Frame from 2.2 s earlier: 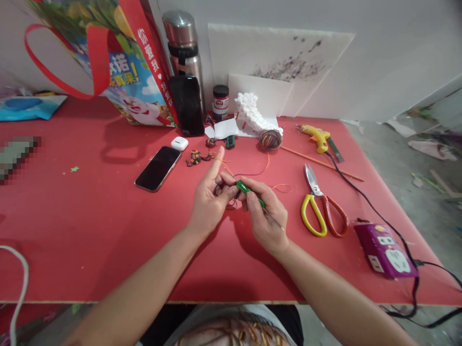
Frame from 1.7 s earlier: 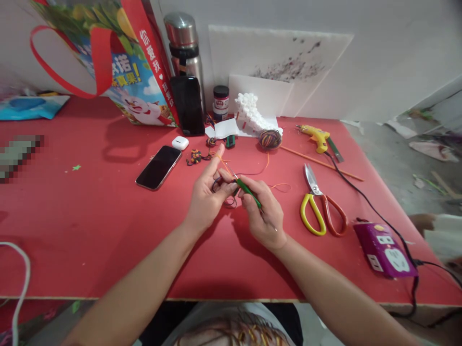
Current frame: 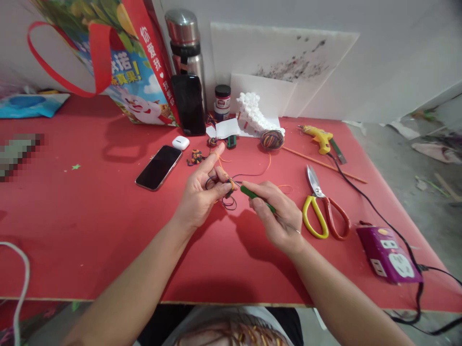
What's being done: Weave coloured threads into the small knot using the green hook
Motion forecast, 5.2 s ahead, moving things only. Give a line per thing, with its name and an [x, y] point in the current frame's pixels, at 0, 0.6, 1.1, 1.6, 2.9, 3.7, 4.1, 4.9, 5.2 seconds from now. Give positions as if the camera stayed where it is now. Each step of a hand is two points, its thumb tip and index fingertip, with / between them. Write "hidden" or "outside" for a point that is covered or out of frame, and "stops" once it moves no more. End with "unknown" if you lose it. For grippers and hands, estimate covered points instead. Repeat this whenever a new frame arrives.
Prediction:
green crochet hook: [258, 199] [265, 199] [275, 197] [271, 196] [251, 203] [251, 206] [258, 201] [276, 200] [273, 198]
small multicoloured thread knot: [230, 188] [224, 187] [224, 194] [228, 193] [233, 191] [237, 197] [229, 194] [225, 205] [231, 204]
left hand: [237, 182]/[227, 146] [231, 183]/[232, 153] [226, 192]/[239, 163] [235, 189]/[238, 154] [243, 185]/[214, 139] [249, 190]/[229, 143] [236, 190]/[231, 146] [230, 202]/[249, 170] [239, 202]/[253, 171]
right hand: [255, 201]/[241, 185] [260, 199]/[245, 188] [272, 195]/[259, 189] [266, 194]/[253, 186] [248, 203]/[237, 184] [246, 209]/[242, 181] [254, 204]/[241, 185] [280, 200]/[263, 191] [274, 195]/[259, 191]

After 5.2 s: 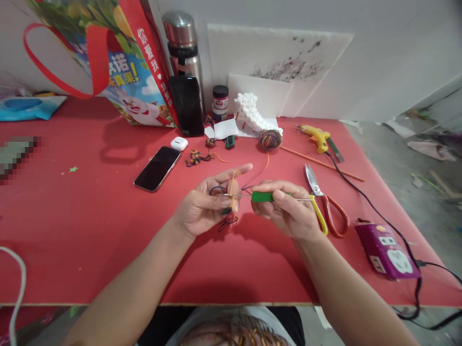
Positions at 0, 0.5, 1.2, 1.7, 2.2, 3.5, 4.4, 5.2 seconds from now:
green crochet hook: [272, 197] [268, 193] [269, 198] [303, 236] [333, 233] [333, 219] [344, 240] [336, 221]
small multicoloured thread knot: [230, 204] [245, 202] [241, 200] [241, 195] [247, 186] [253, 191] [249, 194] [246, 201]
left hand: [238, 202]/[251, 170] [253, 198]/[236, 153] [252, 196]/[238, 149] [261, 205]/[251, 153] [260, 199]/[244, 154] [253, 195]/[251, 172] [253, 197]/[248, 175] [254, 207]/[247, 192]
right hand: [273, 194]/[258, 190] [254, 191]/[250, 189] [259, 185]/[254, 185] [249, 193]/[251, 185] [260, 188]/[259, 185] [259, 186]/[258, 183] [268, 180]/[253, 184] [277, 168]/[265, 173]

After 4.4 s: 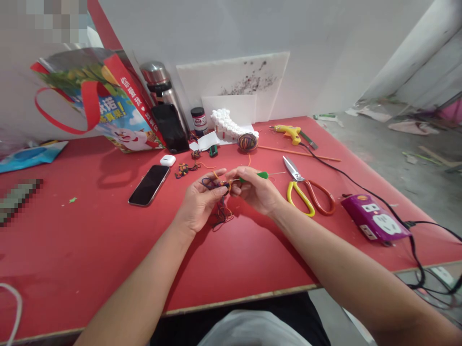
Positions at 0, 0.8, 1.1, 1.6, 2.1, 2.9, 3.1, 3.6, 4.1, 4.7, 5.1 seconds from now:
green crochet hook: [254, 178] [262, 173] [263, 172] [259, 175] [256, 173] stops
small multicoloured thread knot: [227, 186] [228, 195] [224, 192] [219, 186] [216, 180] [223, 180] [243, 170] [225, 177] [227, 185] stops
left hand: [231, 188]/[225, 172] [234, 198]/[228, 188] [232, 195]/[226, 186] [225, 187]/[218, 180] [220, 183]/[214, 176] [229, 187]/[224, 179] [201, 168]/[203, 178] [222, 175]/[218, 178] [229, 188]/[220, 192] [233, 190]/[223, 184] [230, 187]/[222, 185]
right hand: [236, 169]/[229, 177] [242, 158]/[239, 167] [242, 160]/[240, 173] [241, 168]/[239, 174] [260, 165]/[252, 162] [221, 184]/[228, 184] [243, 169]/[248, 172] [227, 177]/[235, 180] [227, 192]/[233, 191] [228, 187]/[233, 182] [226, 192]/[234, 189]

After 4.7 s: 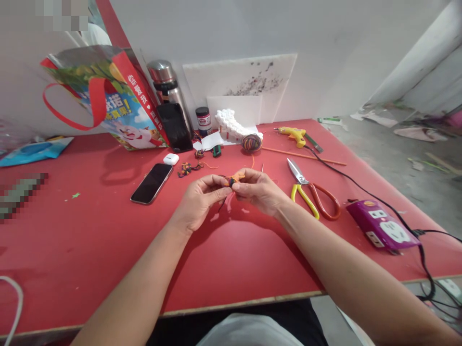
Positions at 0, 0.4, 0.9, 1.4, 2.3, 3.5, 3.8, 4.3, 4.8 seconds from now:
small multicoloured thread knot: [234, 182] [233, 185] [229, 186] [227, 186] [232, 187] [226, 184] [224, 182] [227, 183] [224, 181]
left hand: [237, 190]/[227, 185] [234, 187]/[226, 185] [230, 184]/[223, 184] [231, 186]/[224, 184] [233, 191]/[226, 183] [227, 180]/[226, 183] [228, 181]/[222, 183] [227, 189]/[228, 180] [229, 180]/[224, 184]
right hand: [232, 188]/[237, 182] [230, 192]/[237, 189] [225, 198]/[233, 191] [230, 184]/[235, 187] [231, 184]/[237, 186] [230, 186]/[237, 188] [231, 176]/[235, 183] [230, 178]/[237, 187] [224, 186]/[232, 186]

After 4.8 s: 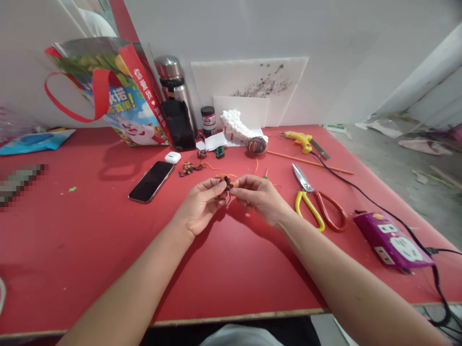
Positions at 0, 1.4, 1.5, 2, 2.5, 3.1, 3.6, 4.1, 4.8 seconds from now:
small multicoloured thread knot: [227, 184] [235, 188] [237, 187] [231, 185] [230, 187] [232, 190] [231, 187] [235, 191] [232, 187]
left hand: [232, 183]/[227, 186] [239, 193]/[230, 188] [238, 190]/[231, 189] [231, 182]/[228, 185] [236, 184]/[230, 188] [242, 191]/[238, 191] [240, 191]/[236, 189] [250, 202]/[241, 195] [235, 184]/[233, 189]
right hand: [228, 188]/[235, 189] [240, 186]/[243, 186] [239, 183]/[241, 184] [236, 187]/[239, 186] [234, 189]/[240, 192] [236, 193]/[243, 195] [235, 190]/[243, 191] [238, 198]/[248, 195] [234, 187]/[243, 189]

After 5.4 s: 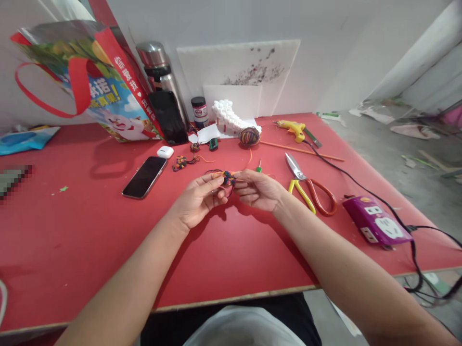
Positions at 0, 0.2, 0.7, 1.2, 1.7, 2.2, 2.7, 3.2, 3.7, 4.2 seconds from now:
left hand: [229, 178]/[226, 178] [227, 176]/[224, 177] [223, 172]/[224, 178] [222, 171]/[220, 183] [224, 174]/[218, 183] [215, 166]/[217, 175] [226, 177]/[219, 181] [229, 182]/[219, 177] [233, 190]/[226, 177] [230, 181]/[220, 179]
right hand: [230, 178]/[243, 180] [227, 179]/[236, 180] [228, 181]/[234, 182] [229, 179]/[232, 181] [232, 176]/[237, 182] [229, 170]/[233, 177] [230, 170]/[231, 161] [224, 179]/[224, 182] [223, 189]/[226, 189] [228, 175]/[233, 179]

